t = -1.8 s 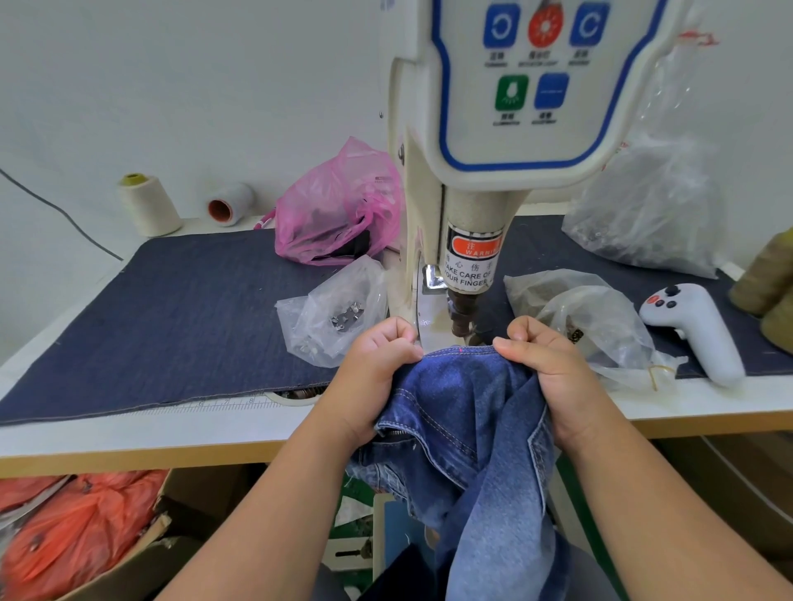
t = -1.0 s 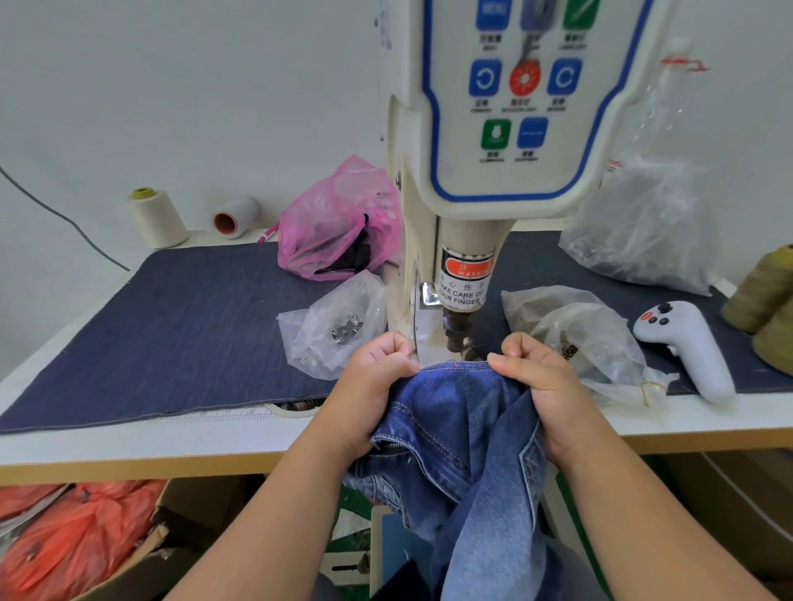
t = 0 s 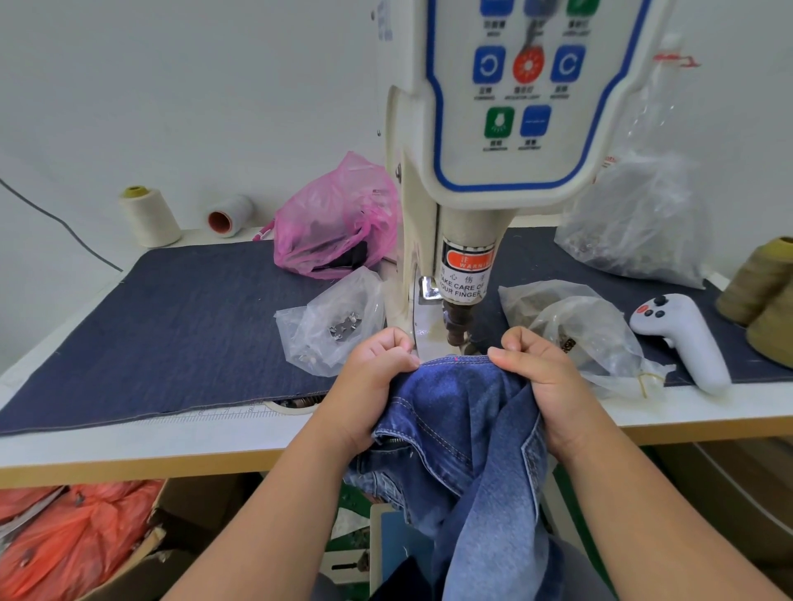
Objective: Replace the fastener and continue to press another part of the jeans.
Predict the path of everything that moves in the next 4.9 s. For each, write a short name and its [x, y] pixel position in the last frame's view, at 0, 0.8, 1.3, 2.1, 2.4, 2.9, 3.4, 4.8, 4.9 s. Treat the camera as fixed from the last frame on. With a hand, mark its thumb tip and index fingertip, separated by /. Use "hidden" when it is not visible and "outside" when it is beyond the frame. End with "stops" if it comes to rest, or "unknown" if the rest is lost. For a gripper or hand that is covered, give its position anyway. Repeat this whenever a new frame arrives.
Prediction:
blue denim jeans: [458, 461] [456, 461] [458, 461] [475, 483] [506, 527] outside outside [435, 472] [429, 457]
left hand: [417, 367]/[402, 364] [417, 368]/[401, 364] [417, 368]/[401, 364] [425, 393]/[405, 391] [461, 450]/[464, 437] [491, 499]/[497, 491] [502, 579]/[453, 398] [314, 445]/[286, 408] [365, 502]/[315, 408]
right hand: [485, 361]/[518, 358] [487, 357]/[517, 358] [482, 362]/[518, 359] [503, 388]/[547, 389] [532, 430]/[581, 427] [570, 517]/[643, 514] [720, 564]/[772, 545] [473, 510]/[457, 408] [471, 477]/[447, 391]

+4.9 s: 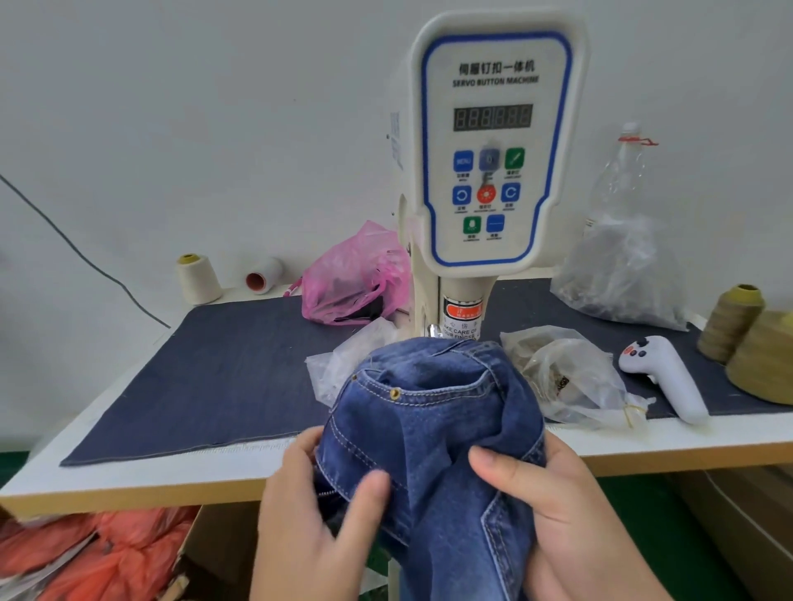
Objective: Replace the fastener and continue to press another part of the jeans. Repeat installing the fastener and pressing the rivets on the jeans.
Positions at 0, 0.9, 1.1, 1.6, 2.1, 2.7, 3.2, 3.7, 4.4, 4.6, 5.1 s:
blue denim jeans: [436, 459] [372, 443] [353, 453] [344, 411] [216, 295] [283, 387] [266, 384] stops
small silver rivet backing: hidden hidden hidden hidden hidden hidden hidden hidden hidden [387, 351] [446, 376]
left hand: [390, 491]/[350, 426] [368, 473]/[360, 430] [356, 465]/[344, 417] [339, 469]/[280, 383] [227, 333]/[187, 301] [328, 340]/[270, 320] [360, 361]/[363, 355] [369, 367]/[373, 372] [368, 350]/[370, 360] [391, 352]/[397, 361] [444, 375]/[448, 389]
right hand: [466, 469]/[447, 408] [379, 454]/[384, 408] [364, 481]/[363, 415] [317, 483]/[306, 438] [240, 468]/[247, 417] [511, 436]/[505, 419] [568, 391]/[567, 400] [569, 390]/[568, 383] [567, 389]/[570, 390] stops

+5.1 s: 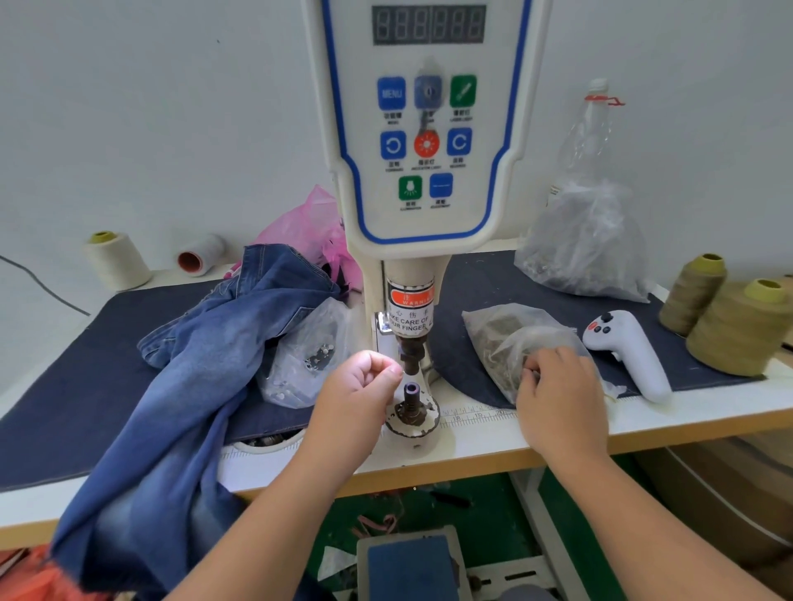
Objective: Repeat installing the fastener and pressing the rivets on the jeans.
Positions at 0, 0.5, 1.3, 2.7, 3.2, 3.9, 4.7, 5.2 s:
small silver rivet backing: [398, 367] [408, 382] stops
small brass rivet cap: hidden hidden hidden [438, 381] [421, 365] [422, 372] [416, 373] [415, 377]
left hand: [395, 366]/[400, 381] [404, 377]/[413, 396] [403, 383]/[402, 392] [363, 389]/[365, 398] stops
right hand: [532, 369]/[529, 373] [532, 369]/[527, 372] [534, 369]/[529, 375] [438, 391]/[429, 378] [417, 375]/[415, 366] [413, 381]/[416, 365] [408, 385]/[414, 369] [411, 392]/[415, 366]

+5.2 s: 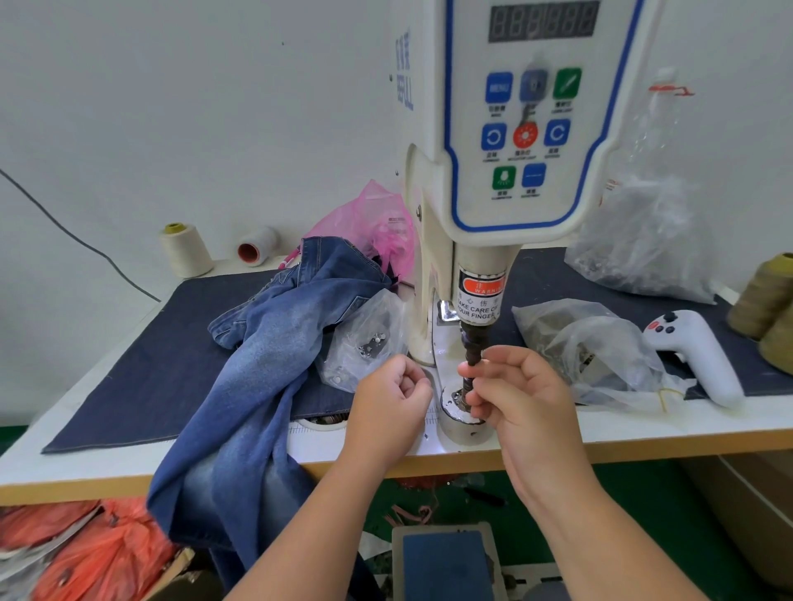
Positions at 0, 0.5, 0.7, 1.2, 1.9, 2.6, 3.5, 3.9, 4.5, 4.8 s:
blue denim jeans: [256, 369] [256, 369] [256, 369] [256, 369] [256, 369] [256, 369] [256, 369] [264, 370] [266, 321] [318, 374]
left hand: [422, 381]/[424, 388] [421, 382]/[424, 390] [421, 382]/[424, 391] [421, 382]/[423, 390] [421, 382]/[424, 390] [422, 381]/[425, 390] [346, 296]/[341, 277] [304, 329]/[291, 298] [258, 315]/[235, 259] [320, 418]/[302, 346]
right hand: [471, 381]/[477, 355] [476, 379]/[480, 358] [473, 383]/[478, 356] [480, 379]/[483, 358] [478, 375]/[481, 354] [486, 377]/[489, 353] [495, 401]/[490, 380] [507, 405]/[501, 390] [521, 401]/[516, 391] [520, 378]/[491, 383]

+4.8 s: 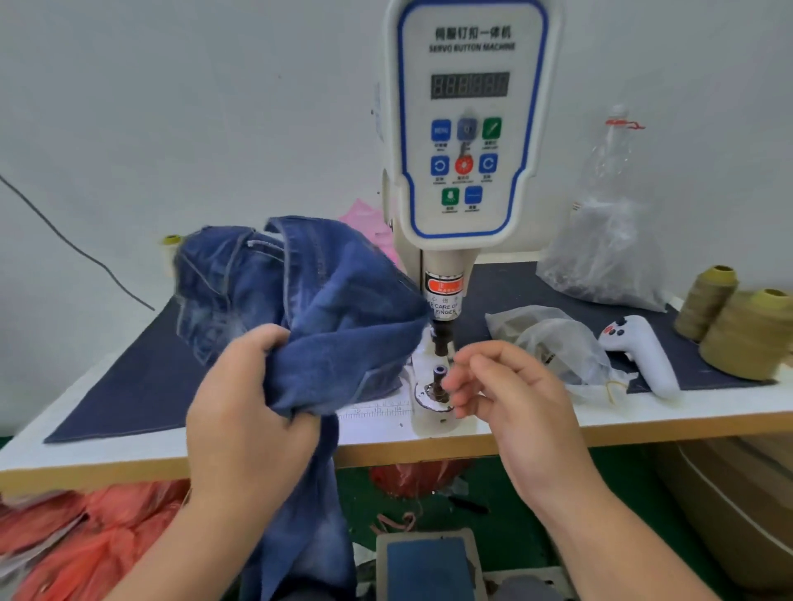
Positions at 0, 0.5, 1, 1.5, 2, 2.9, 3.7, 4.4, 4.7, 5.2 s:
blue denim jeans: [304, 359] [403, 407] [413, 441] [413, 472] [413, 474] [425, 491] [474, 494] [480, 498] [487, 506] [466, 478]
left hand: [303, 393]/[290, 330] [416, 483]/[394, 426] [458, 558]/[423, 431] [371, 418]/[381, 384] [368, 401]/[367, 381] [406, 452]/[397, 440] [442, 506]/[419, 441] [466, 525]/[431, 497] [443, 487]/[459, 485] [419, 410]/[434, 422]
right hand: [470, 359]/[447, 363] [464, 367]/[451, 342] [467, 370]/[458, 373] [448, 409]/[439, 410] [430, 417]/[428, 417] [454, 471]/[455, 363] [508, 466]/[495, 355] [509, 409]/[529, 411] [493, 411]/[515, 425] [494, 430]/[492, 415]

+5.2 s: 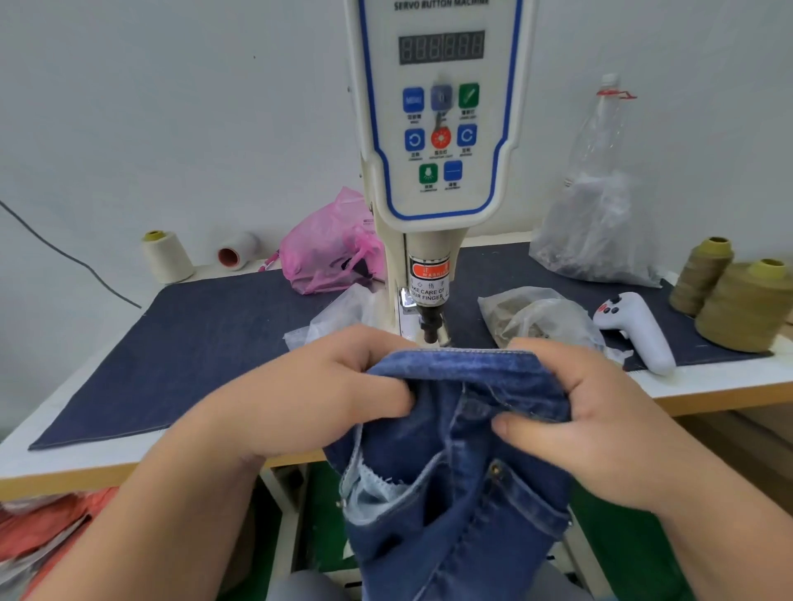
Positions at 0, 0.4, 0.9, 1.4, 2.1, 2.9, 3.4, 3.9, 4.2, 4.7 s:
blue denim jeans: [456, 471] [492, 476] [483, 467] [463, 464] [480, 466] [464, 451] [458, 436] [460, 439] [455, 431] [451, 417]
left hand: [404, 403]/[422, 414] [455, 475]/[479, 437] [468, 476]/[459, 462] [406, 413]/[428, 407] [441, 413]/[430, 385] [404, 404]/[419, 381] [402, 390]/[416, 370] [410, 413]/[433, 395] [403, 385]/[426, 378] [410, 366]/[428, 362]
right hand: [484, 419]/[481, 405] [522, 400]/[509, 394] [498, 378]/[495, 375] [519, 418]/[479, 388] [500, 417]/[474, 387] [485, 381]/[468, 362] [480, 376]/[462, 366] [482, 391]/[460, 376] [474, 372]/[454, 356] [468, 357]/[444, 346]

